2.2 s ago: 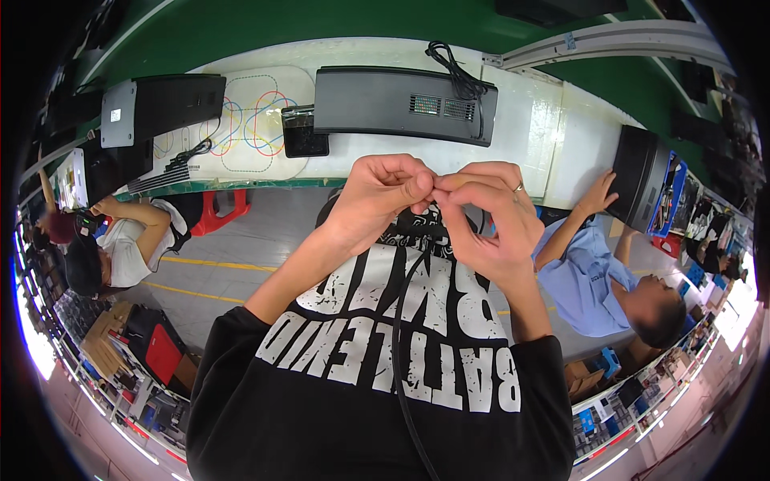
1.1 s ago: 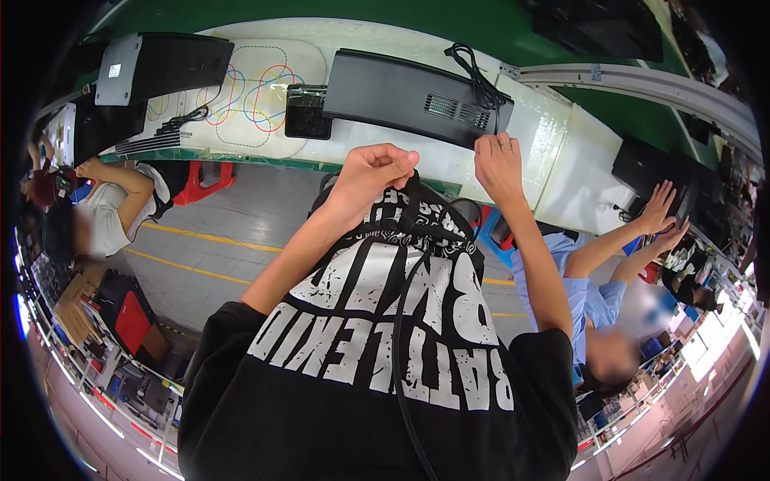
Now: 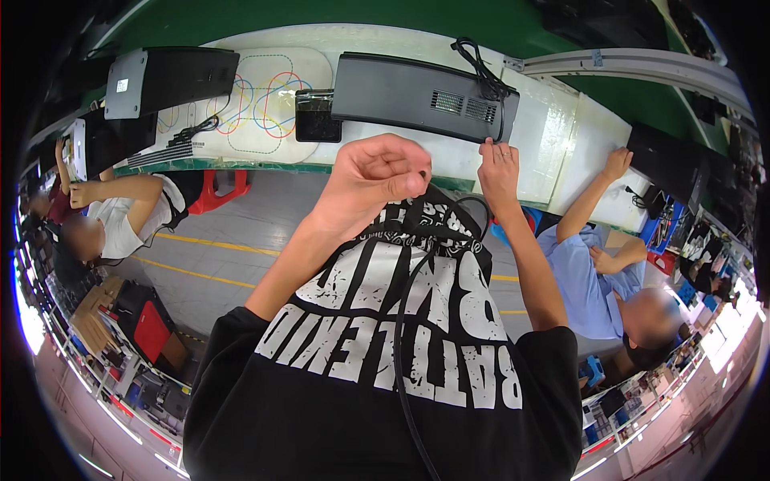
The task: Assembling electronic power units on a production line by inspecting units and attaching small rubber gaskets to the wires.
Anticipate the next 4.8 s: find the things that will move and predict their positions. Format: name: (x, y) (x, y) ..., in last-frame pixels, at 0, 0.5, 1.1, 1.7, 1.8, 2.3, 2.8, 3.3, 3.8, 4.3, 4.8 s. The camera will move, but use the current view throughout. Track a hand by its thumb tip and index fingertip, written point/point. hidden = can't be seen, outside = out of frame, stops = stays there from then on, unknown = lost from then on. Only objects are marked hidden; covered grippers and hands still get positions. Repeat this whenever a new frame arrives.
black power unit with cord: (425, 96) (425, 96) (425, 96) (425, 96) (425, 96) (425, 96) (425, 96) (449, 98) (435, 88) (453, 116) (442, 135)
left hand: (414, 178)/(428, 161) (412, 177)/(406, 172) (419, 187)/(420, 179) (392, 145)/(400, 147) (388, 141)/(397, 144) (365, 135)/(374, 138) (336, 113)/(344, 112) (346, 94)/(351, 92) (313, 81)/(337, 85) (357, 87)/(346, 102) (328, 125)/(326, 123)
right hand: (487, 149)/(486, 151) (477, 152)/(484, 144) (434, 188)/(442, 188) (457, 139)/(460, 136) (457, 138)/(460, 136) (457, 137)/(459, 135) (460, 131)/(472, 118) (480, 145)/(490, 143) (496, 122)/(482, 119) (519, 125)/(517, 124) (528, 161)/(532, 154)

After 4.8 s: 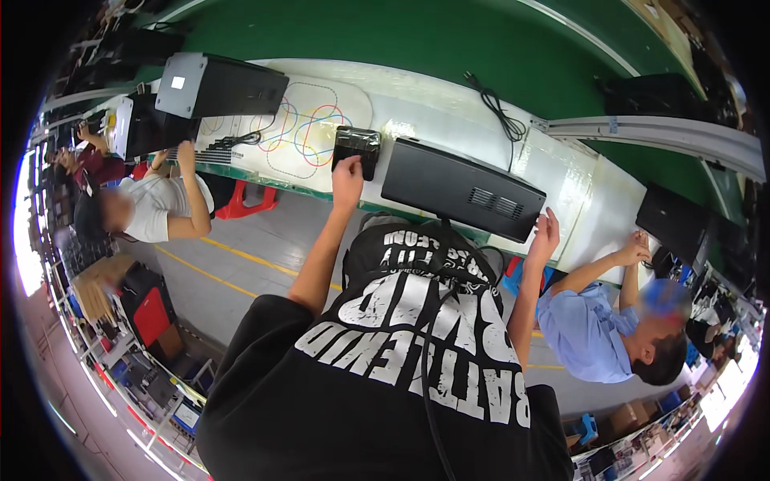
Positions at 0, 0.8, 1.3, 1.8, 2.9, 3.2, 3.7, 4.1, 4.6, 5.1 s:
small black rubber gaskets: hidden hidden (419, 220) (462, 229) hidden hidden (468, 193) (464, 198) hidden hidden
left hand: (362, 161)/(360, 158) (348, 159)/(349, 152) (415, 221)/(426, 216) (453, 227)/(461, 228) (450, 190)/(446, 190) (449, 186)/(447, 188) (461, 196)/(475, 187) (453, 196)/(473, 194) (450, 201)/(464, 206) (423, 180)/(434, 186)
right hand: (541, 216)/(546, 209) (541, 244)/(549, 237) (433, 228)/(438, 211) (468, 236)/(483, 232) (535, 197)/(542, 197) (537, 191)/(544, 184) (545, 190)/(559, 181) (483, 206)/(488, 200) (472, 207)/(472, 202) (481, 177)/(482, 173)

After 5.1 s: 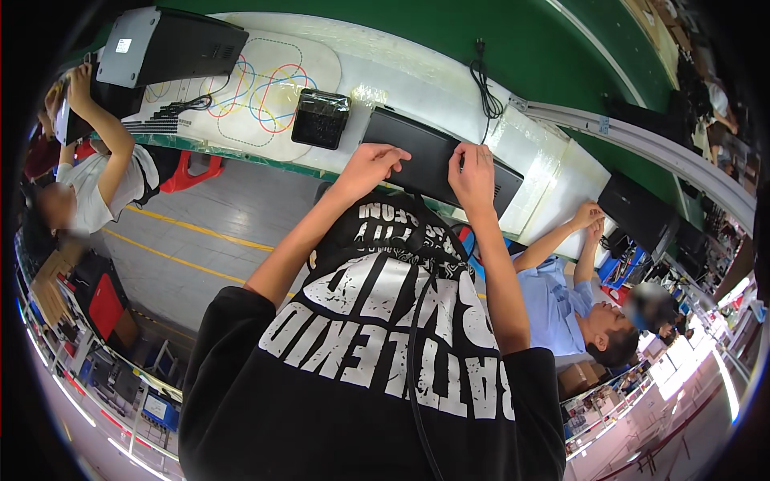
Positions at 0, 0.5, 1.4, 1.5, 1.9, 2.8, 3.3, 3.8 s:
black power unit with cord: (438, 160) (438, 160) (423, 141) (446, 138) (454, 16) (577, 16) (572, 24) (572, 24)
black power unit with cord: (171, 47) (171, 47) (171, 47) (171, 47) (171, 47) (183, 21) outside (584, 215)
left hand: (399, 154)/(409, 160) (362, 136)/(374, 137) (317, 112)/(330, 124) (313, 95)/(337, 111) (341, 43)/(356, 49) (131, 35)/(136, 29) unknown
right hand: (459, 154)/(462, 151) (462, 143)/(465, 128) (521, 142)/(509, 135) (558, 136)/(547, 122) outside (605, 34)/(594, 31) (517, 180)/(496, 161) (554, 256)/(556, 239)

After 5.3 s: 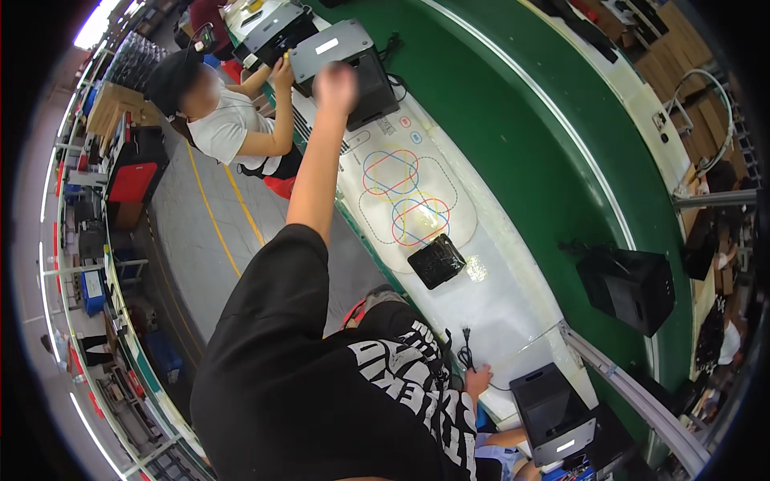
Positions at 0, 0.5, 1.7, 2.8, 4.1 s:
black power unit with cord: (346, 75) (370, 72) (512, 310) (502, 304) (504, 304)
left hand: (327, 63)/(337, 63) (343, 43)/(353, 41) (460, 246)/(472, 246) (425, 244)/(432, 247) (421, 227)/(423, 222)
right hand: (475, 369)/(483, 367) (477, 364)/(479, 362) (554, 348)/(550, 345) (562, 336)/(560, 329) (493, 379)/(496, 376)

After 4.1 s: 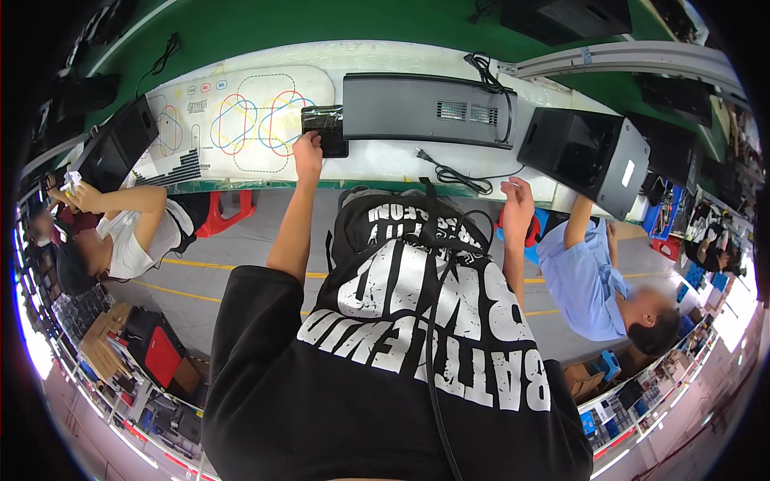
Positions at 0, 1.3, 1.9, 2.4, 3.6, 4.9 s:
left hand: (316, 137)/(315, 132) (449, 161)/(444, 137) (423, 170)/(424, 164) (419, 166)/(418, 160) (462, 180)/(461, 166) (428, 165)/(428, 158)
right hand: (509, 185)/(511, 180) (472, 163)/(500, 159) (513, 157)/(519, 161) (508, 146)/(512, 145) (477, 190)/(491, 179) (500, 154)/(501, 152)

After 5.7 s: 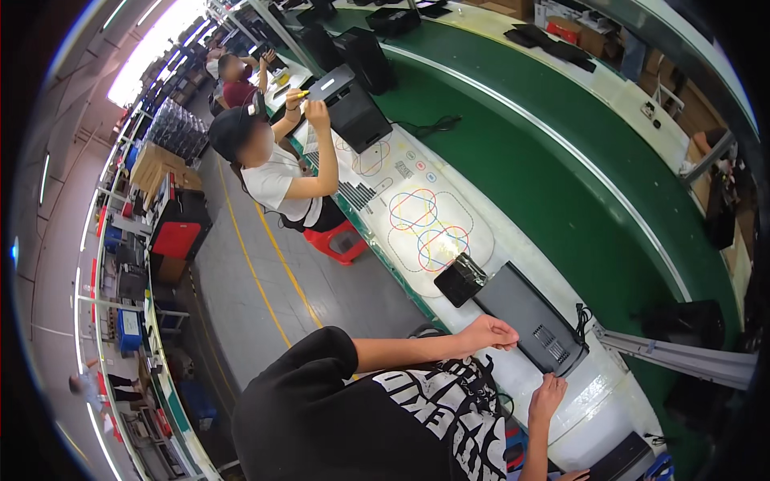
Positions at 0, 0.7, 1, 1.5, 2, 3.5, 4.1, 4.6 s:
black power unit with cord: (533, 319) (533, 319) (533, 319) (533, 319) (533, 319) (525, 321) (522, 334) (519, 338)
left hand: (515, 337)/(516, 340) (505, 332)/(518, 326) (498, 345)/(509, 335) (491, 351)/(503, 343) (476, 321)/(481, 321) (473, 281)/(478, 276) (497, 261)/(479, 269) (459, 251)/(462, 250)
right hand: (546, 382)/(547, 378) (535, 363)/(543, 360) (509, 356)/(517, 354) (514, 357)/(522, 361) (527, 349)/(528, 347) (558, 370)/(559, 362) (584, 369)/(575, 368) (577, 374)/(574, 372)

